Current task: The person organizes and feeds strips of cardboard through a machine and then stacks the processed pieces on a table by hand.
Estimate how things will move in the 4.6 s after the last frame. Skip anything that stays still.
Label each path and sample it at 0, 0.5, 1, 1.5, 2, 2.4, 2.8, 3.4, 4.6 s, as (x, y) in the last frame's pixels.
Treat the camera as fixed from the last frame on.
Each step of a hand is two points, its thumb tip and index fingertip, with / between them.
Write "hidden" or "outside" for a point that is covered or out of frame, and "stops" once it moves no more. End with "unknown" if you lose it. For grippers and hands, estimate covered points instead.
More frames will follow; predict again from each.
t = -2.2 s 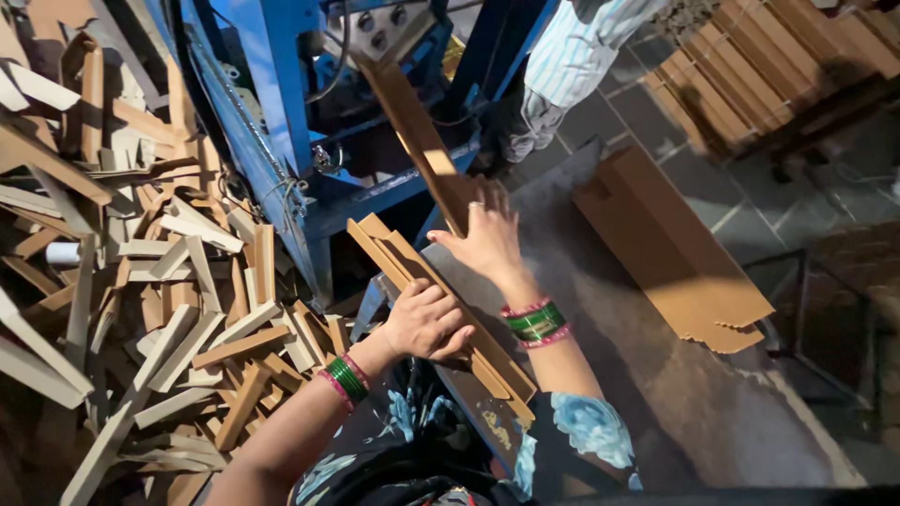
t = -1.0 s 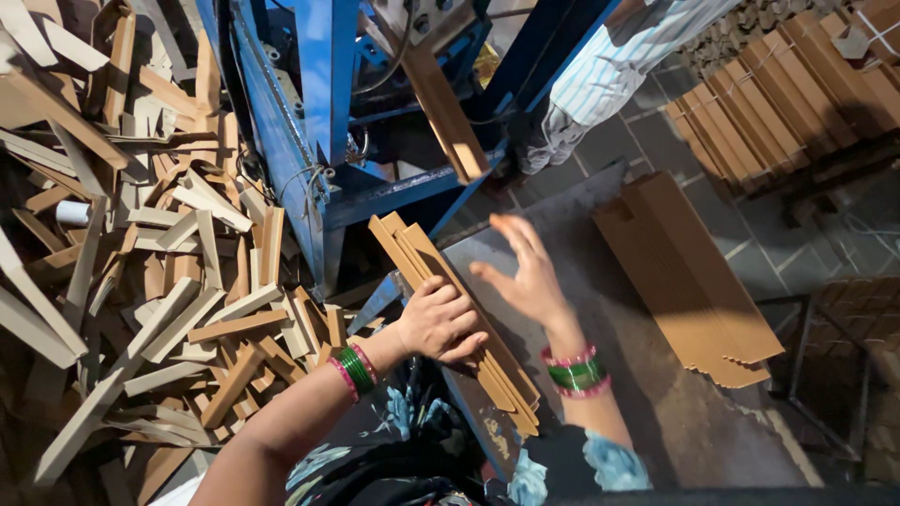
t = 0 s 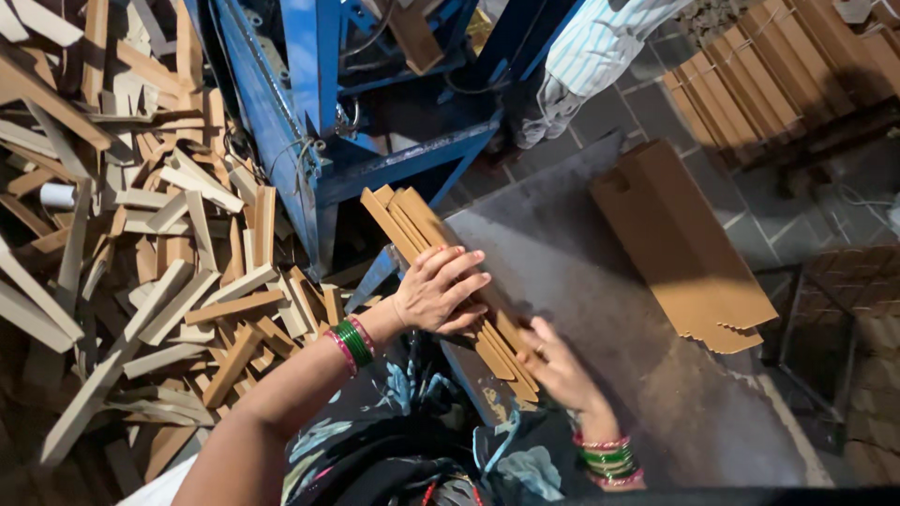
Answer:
stack of brown cardboard angle strips: (453, 292) (457, 294) (458, 299) (458, 297) (457, 287) (550, 246) (548, 216) (559, 274) (723, 252)
brown cardboard angle strip: (412, 35) (412, 35) (412, 35) (461, 135) hidden hidden hidden hidden hidden
left hand: (481, 308)/(483, 277) (484, 309)/(478, 288) (482, 312)/(480, 290) (480, 309)/(479, 287) (503, 305)/(487, 277) (558, 216)/(519, 232) (494, 214)/(510, 200) (589, 341)/(591, 296) (505, 373)/(513, 332)
right hand: (525, 350)/(524, 325) (515, 352)/(510, 312) (454, 198)/(486, 140) (481, 218)/(495, 185) (519, 351)/(518, 320) (687, 398)/(729, 326) (495, 270)/(538, 226) (551, 311)/(572, 255) (720, 278)/(790, 224)

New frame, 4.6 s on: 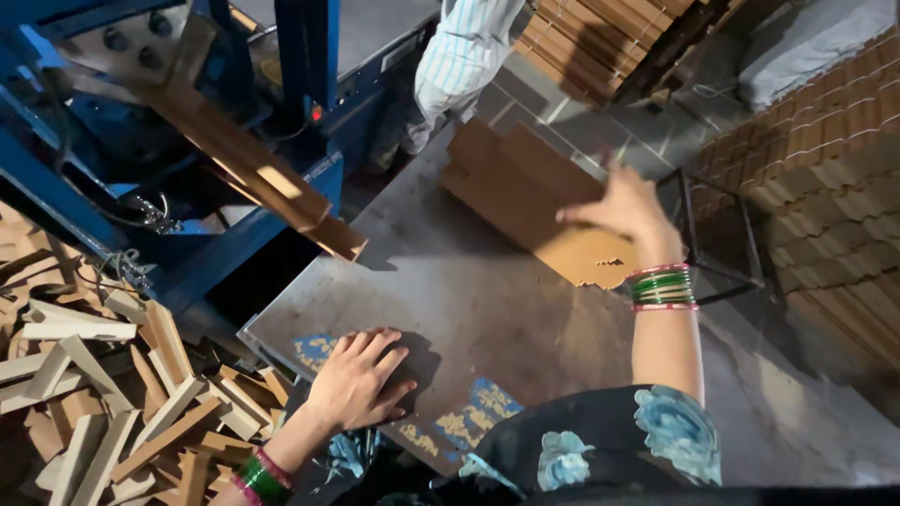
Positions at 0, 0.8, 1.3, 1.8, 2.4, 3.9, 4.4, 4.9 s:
stack of brown cardboard angle strips: (562, 190) (584, 184) stops
stack of brown cardboard angle strips: hidden hidden hidden hidden (485, 368) (496, 363) (497, 364) (338, 337)
left hand: (409, 393)/(404, 349) outside/(367, 493) (280, 503)/(286, 479) (284, 486)/(283, 466) (277, 498)/(271, 476) outside (454, 416)/(476, 356) (338, 308)/(316, 317)
right hand: (573, 213)/(608, 140) (677, 266)/(755, 223) (358, 242)/(379, 179) (415, 291)/(421, 274) (463, 318)/(477, 291) (568, 342)/(560, 330) (582, 381)/(578, 370) (387, 270)/(398, 250)

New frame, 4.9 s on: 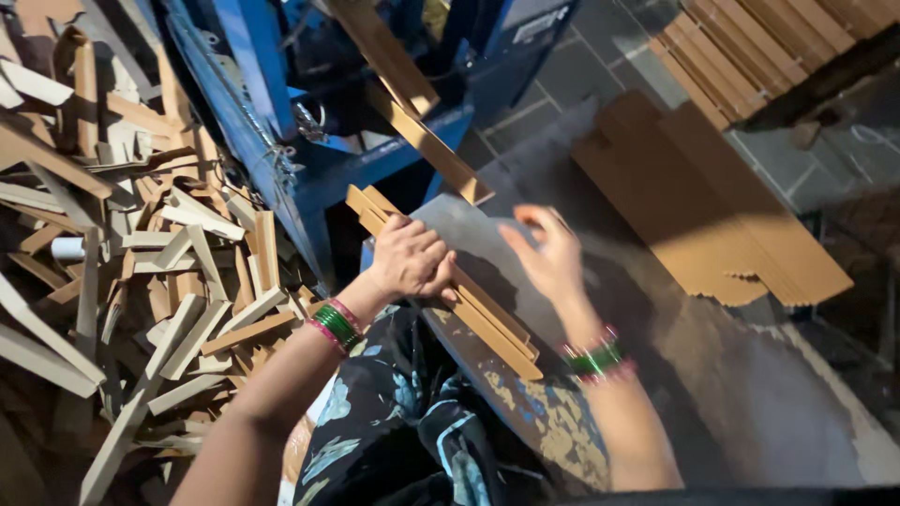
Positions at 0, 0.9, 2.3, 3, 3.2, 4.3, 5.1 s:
stack of brown cardboard angle strips: (447, 284) (455, 277) (444, 289) (438, 289) (447, 281) (535, 202) (733, 140)
brown cardboard angle strip: hidden hidden (390, 88) (448, 188) (457, 259) hidden hidden
left hand: (452, 257)/(430, 260) (468, 261)/(440, 255) (455, 279)/(434, 267) (448, 276)/(435, 259) (453, 279)/(441, 232) (535, 262)/(526, 217) (492, 301)/(486, 261)
right hand: (502, 235)/(517, 218) (548, 313)/(539, 300) (484, 239)/(491, 200) (499, 257)/(492, 240) (521, 330)/(519, 305) (479, 270)/(533, 222) (737, 202)/(773, 128)

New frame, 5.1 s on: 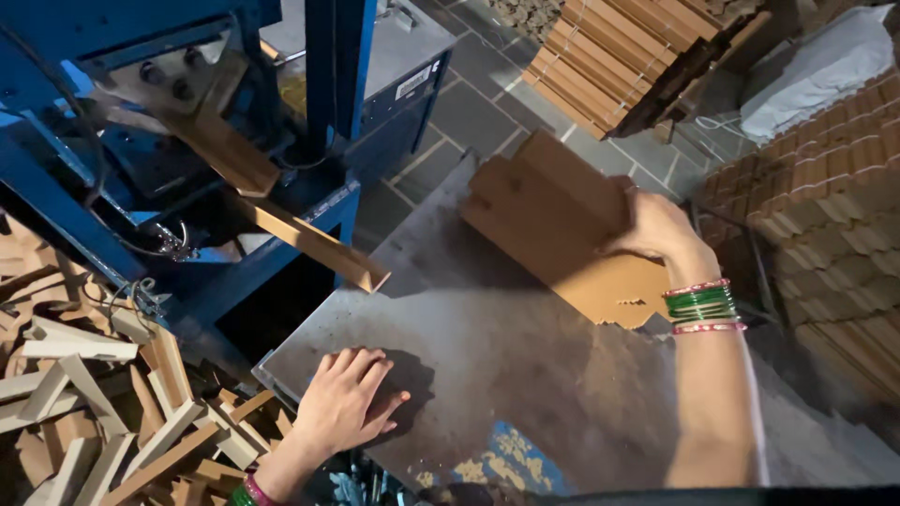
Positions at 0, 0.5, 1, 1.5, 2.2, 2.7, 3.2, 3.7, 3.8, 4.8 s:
stack of brown cardboard angle strips: (591, 197) (625, 204) stops
stack of brown cardboard angle strips: (309, 242) (309, 242) (309, 242) (278, 248) (378, 375) (433, 371) (419, 369) (411, 377) (398, 381) (308, 370)
brown cardboard angle strip: hidden hidden hidden hidden hidden (316, 234) (316, 234) (316, 234) (316, 234) (298, 221)
left hand: (403, 405)/(389, 363) (415, 402)/(398, 360) (361, 372)/(319, 326) (352, 367)/(321, 330) (400, 406)/(398, 377) (441, 379)/(456, 361) (442, 366)/(447, 359) (438, 390)/(453, 376) (427, 388)/(444, 373) (353, 371)/(337, 370)
right hand: (609, 250)/(621, 178) (461, 288)/(478, 214) (359, 314)/(392, 222) (331, 310)/(332, 254) (485, 390)/(475, 384) (521, 415)/(534, 377) (514, 431)/(524, 385) (512, 417)/(520, 390) (515, 416)/(519, 385) (322, 270)/(331, 239)

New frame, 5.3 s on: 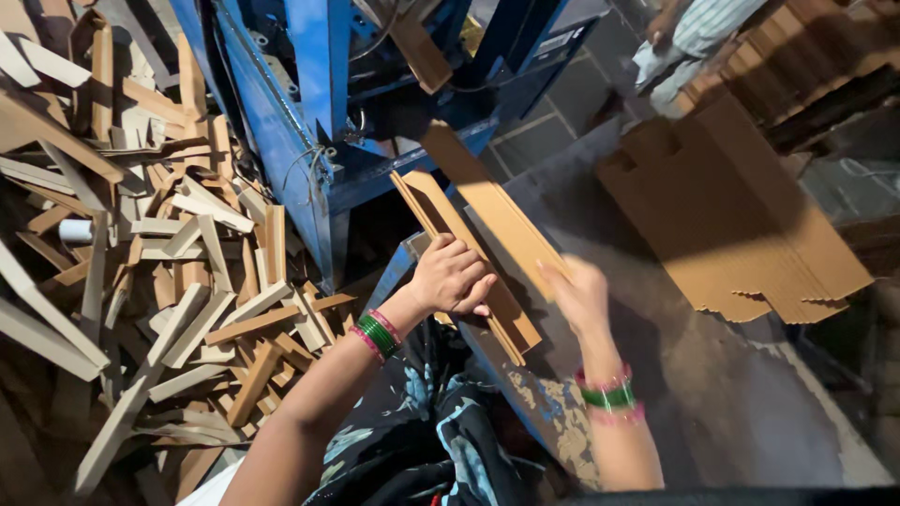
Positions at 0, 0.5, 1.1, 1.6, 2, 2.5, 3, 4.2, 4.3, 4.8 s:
stack of brown cardboard angle strips: (464, 267) (457, 280) (463, 283) (468, 280) (498, 287) (537, 292) (627, 296) (666, 253) stops
stack of brown cardboard angle strips: hidden hidden hidden hidden hidden hidden hidden (447, 230) (451, 247) (451, 262)
brown cardboard angle strip: hidden (433, 84) (433, 84) (479, 218) hidden hidden hidden hidden hidden hidden
left hand: (493, 285)/(476, 277) (498, 305)/(479, 278) (495, 304)/(474, 287) (498, 304)/(487, 274) (537, 306)/(508, 285) (599, 265)/(607, 252) (476, 256)/(471, 237) (486, 274)/(473, 237) (493, 275)/(473, 255) (489, 269)/(466, 270)
right hand: (544, 267)/(549, 269) (533, 345)/(534, 339) (454, 202)/(491, 150) (521, 285)/(517, 267) (545, 350)/(549, 309) (558, 360)/(581, 325) (626, 347)/(658, 304) (512, 280)/(510, 275) (525, 304)/(525, 305) (479, 226)/(510, 183)

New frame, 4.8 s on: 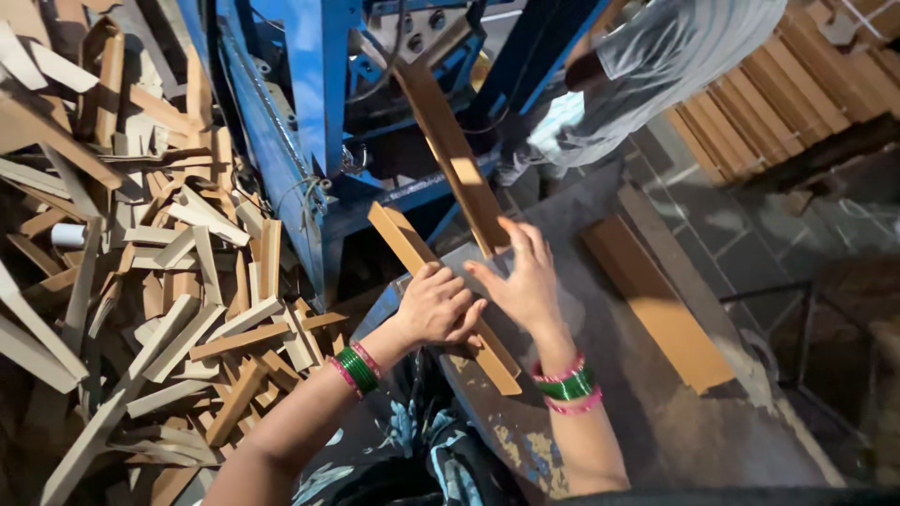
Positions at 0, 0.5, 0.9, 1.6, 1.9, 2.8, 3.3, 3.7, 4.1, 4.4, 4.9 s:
stack of brown cardboard angle strips: (444, 298) (442, 296) (441, 301) (450, 309) (449, 308) (457, 318) (456, 319) (457, 315) (453, 305) (459, 313) (462, 314)
brown cardboard angle strip: (453, 157) (457, 216) hidden hidden hidden hidden hidden hidden hidden hidden hidden
brown cardboard angle strip: hidden (420, 114) (420, 114) (420, 114) (439, 158) hidden hidden hidden hidden hidden hidden
brown cardboard angle strip: hidden hidden hidden hidden hidden (432, 120) (432, 120) (455, 174) hidden hidden hidden
left hand: (482, 307)/(460, 307) (478, 301)/(465, 292) (487, 316)/(463, 306) (482, 314)/(460, 314) (482, 312)/(459, 313) (491, 320)/(463, 318) (488, 318)/(464, 315) (490, 314)/(466, 308) (489, 321)/(471, 310) (495, 328)/(472, 318) (495, 329)/(476, 316)
right hand: (474, 263)/(506, 222) (516, 265)/(515, 248) (516, 359)/(506, 344) (437, 230)/(482, 160) (455, 241)/(480, 183) (472, 264)/(473, 222) (437, 216)/(482, 162) (473, 246)/(495, 205) (507, 338)/(496, 315) (495, 298)/(496, 243) (454, 224)/(489, 147)

